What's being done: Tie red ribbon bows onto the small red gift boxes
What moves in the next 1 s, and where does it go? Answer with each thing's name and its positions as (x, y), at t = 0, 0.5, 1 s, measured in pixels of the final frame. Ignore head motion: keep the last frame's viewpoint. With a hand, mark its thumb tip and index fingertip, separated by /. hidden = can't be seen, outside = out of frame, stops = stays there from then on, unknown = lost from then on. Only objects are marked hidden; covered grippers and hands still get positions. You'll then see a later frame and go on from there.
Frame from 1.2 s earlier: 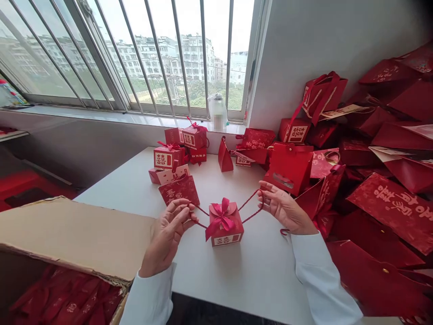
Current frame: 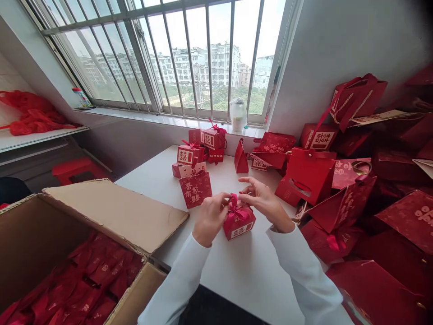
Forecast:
left hand: (230, 204)/(235, 197) (236, 234)/(224, 200) (243, 235)/(232, 194)
right hand: (241, 195)/(238, 181) (258, 202)/(252, 199) (249, 205)/(241, 207)

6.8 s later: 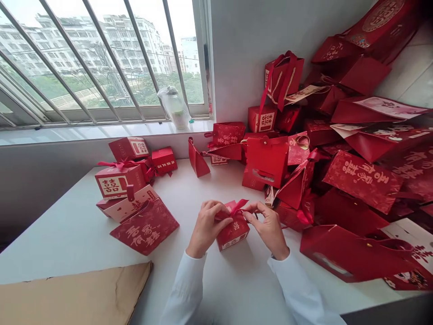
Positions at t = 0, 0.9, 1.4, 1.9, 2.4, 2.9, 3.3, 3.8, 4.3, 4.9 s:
small red gift box with cord handles: (231, 227) (235, 227) (235, 235) (237, 236) (238, 235) (238, 233) (239, 233) (237, 233) (232, 220) (226, 210)
red satin ribbon: (234, 210) (237, 213) (246, 207) (241, 218) (235, 233) (238, 227) (239, 223) (236, 226) (226, 207) (224, 200)
left hand: (232, 217)/(231, 215) (233, 219)/(234, 215) (235, 225)/(234, 227) (223, 220)/(225, 222) (199, 252)/(207, 259) (236, 233)/(233, 236) (233, 226)/(230, 234) (226, 224)/(225, 233) (219, 207)/(218, 215) (213, 202)/(217, 204)
right hand: (245, 211)/(244, 213) (244, 209)/(242, 213) (281, 169)/(279, 172) (285, 178)/(282, 173) (302, 216)/(294, 211) (248, 225)/(243, 225) (250, 221)/(243, 217) (252, 222)/(245, 214) (242, 198)/(237, 188) (235, 196)/(234, 197)

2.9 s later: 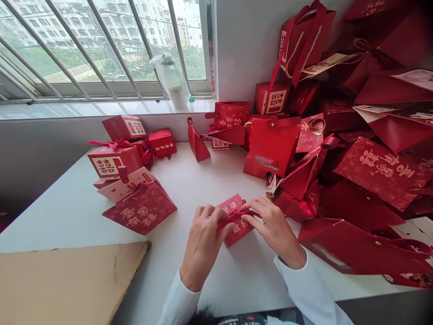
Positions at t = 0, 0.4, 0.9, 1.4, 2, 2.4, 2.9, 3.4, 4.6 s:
small red gift box with cord handles: (234, 221) (235, 222) (233, 222) (228, 208) (223, 198) (223, 196) (222, 199) (222, 204) (217, 216)
red satin ribbon: (234, 216) (236, 212) (232, 214) (223, 195) (221, 187) (221, 187) (220, 190) (223, 196) (222, 198)
left hand: (232, 222)/(229, 224) (228, 215)/(226, 223) (221, 212)/(220, 221) (216, 194)/(214, 202) (209, 189)/(214, 191) (208, 188)/(215, 191) (203, 189)/(211, 194) (221, 205)/(214, 206) (217, 191)/(216, 199)
right hand: (245, 214)/(240, 214) (248, 211)/(241, 206) (250, 212)/(243, 202) (241, 186)/(236, 176) (234, 183)/(233, 185) (234, 182)/(233, 184) (236, 185)/(230, 182) (235, 194)/(230, 196) (230, 199)/(227, 203)

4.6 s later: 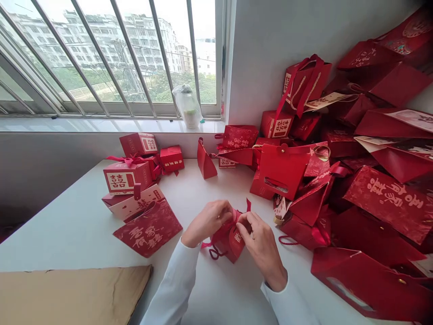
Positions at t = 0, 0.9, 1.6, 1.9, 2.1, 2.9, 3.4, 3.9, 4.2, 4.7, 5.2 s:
small red gift box with cord handles: (229, 238) (233, 236) (231, 238) (234, 241) (234, 241) (233, 249) (236, 249) (235, 250) (234, 251) (237, 253) (240, 254)
red satin ribbon: (235, 219) (233, 223) (231, 228) (234, 229) (234, 229) (233, 240) (233, 243) (227, 241) (226, 251) (235, 245) (239, 240)
left hand: (230, 212)/(229, 220) (227, 223)/(220, 234) (224, 231)/(215, 241) (225, 233)/(219, 243) (229, 235)/(221, 247) (226, 247)/(219, 257) (226, 246)/(216, 263) (206, 245)/(205, 256) (198, 274)/(202, 289) (232, 254)/(229, 257) (231, 242)/(230, 253)
right hand: (242, 220)/(239, 225) (245, 220)/(239, 214) (248, 225)/(240, 216) (247, 226)/(243, 216) (244, 228)/(238, 219) (249, 237)/(240, 226) (250, 235)/(241, 224) (251, 237)/(242, 227) (250, 237)/(242, 229) stops

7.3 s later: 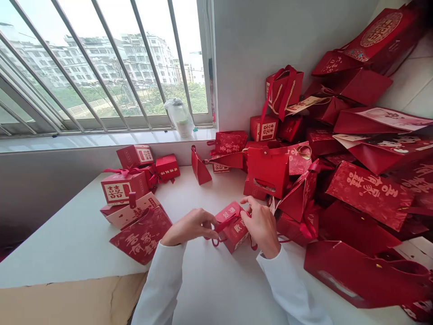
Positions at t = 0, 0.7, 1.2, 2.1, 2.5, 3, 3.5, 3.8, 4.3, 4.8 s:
small red gift box with cord handles: (232, 227) (234, 227) (235, 228) (237, 239) (237, 238) (238, 237) (237, 238) (236, 239) stops
red satin ribbon: (228, 222) (231, 220) (233, 216) (240, 221) (240, 221) (242, 221) (242, 221) (239, 220) stops
left hand: (221, 237)/(220, 238) (232, 225)/(224, 230) (237, 219)/(238, 221) (237, 225)/(238, 225) (238, 224)/(234, 222) (241, 226)/(238, 225) (240, 227)/(238, 227) (240, 226)/(238, 226) (239, 227)/(241, 224) (240, 227)/(234, 214)
right hand: (246, 211)/(240, 204) (246, 213)/(240, 208) (244, 212)/(240, 207) (254, 225)/(253, 215) (259, 219)/(261, 225) (259, 217)/(260, 221) (246, 226)/(247, 221) (243, 223)/(239, 220) (239, 221)/(238, 223) (240, 221)/(238, 219)

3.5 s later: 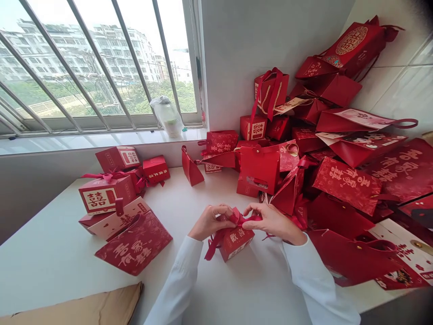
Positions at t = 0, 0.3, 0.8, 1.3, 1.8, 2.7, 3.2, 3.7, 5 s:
red satin ribbon: (239, 219) (235, 219) (235, 217) (236, 217) (235, 217) (238, 221) (239, 221) (216, 248) (236, 221)
left hand: (237, 225)/(235, 225) (237, 225)/(235, 225) (236, 226)/(237, 223) (237, 226)/(230, 213) (236, 226)/(234, 218) (237, 229)/(236, 225) stops
right hand: (243, 224)/(243, 219) (240, 221)/(236, 219) (236, 220)/(234, 222) (237, 220)/(234, 218) (238, 217)/(233, 218) (248, 225)/(247, 223) (248, 211)/(252, 218) (227, 214)/(229, 219) (238, 227)/(237, 213)

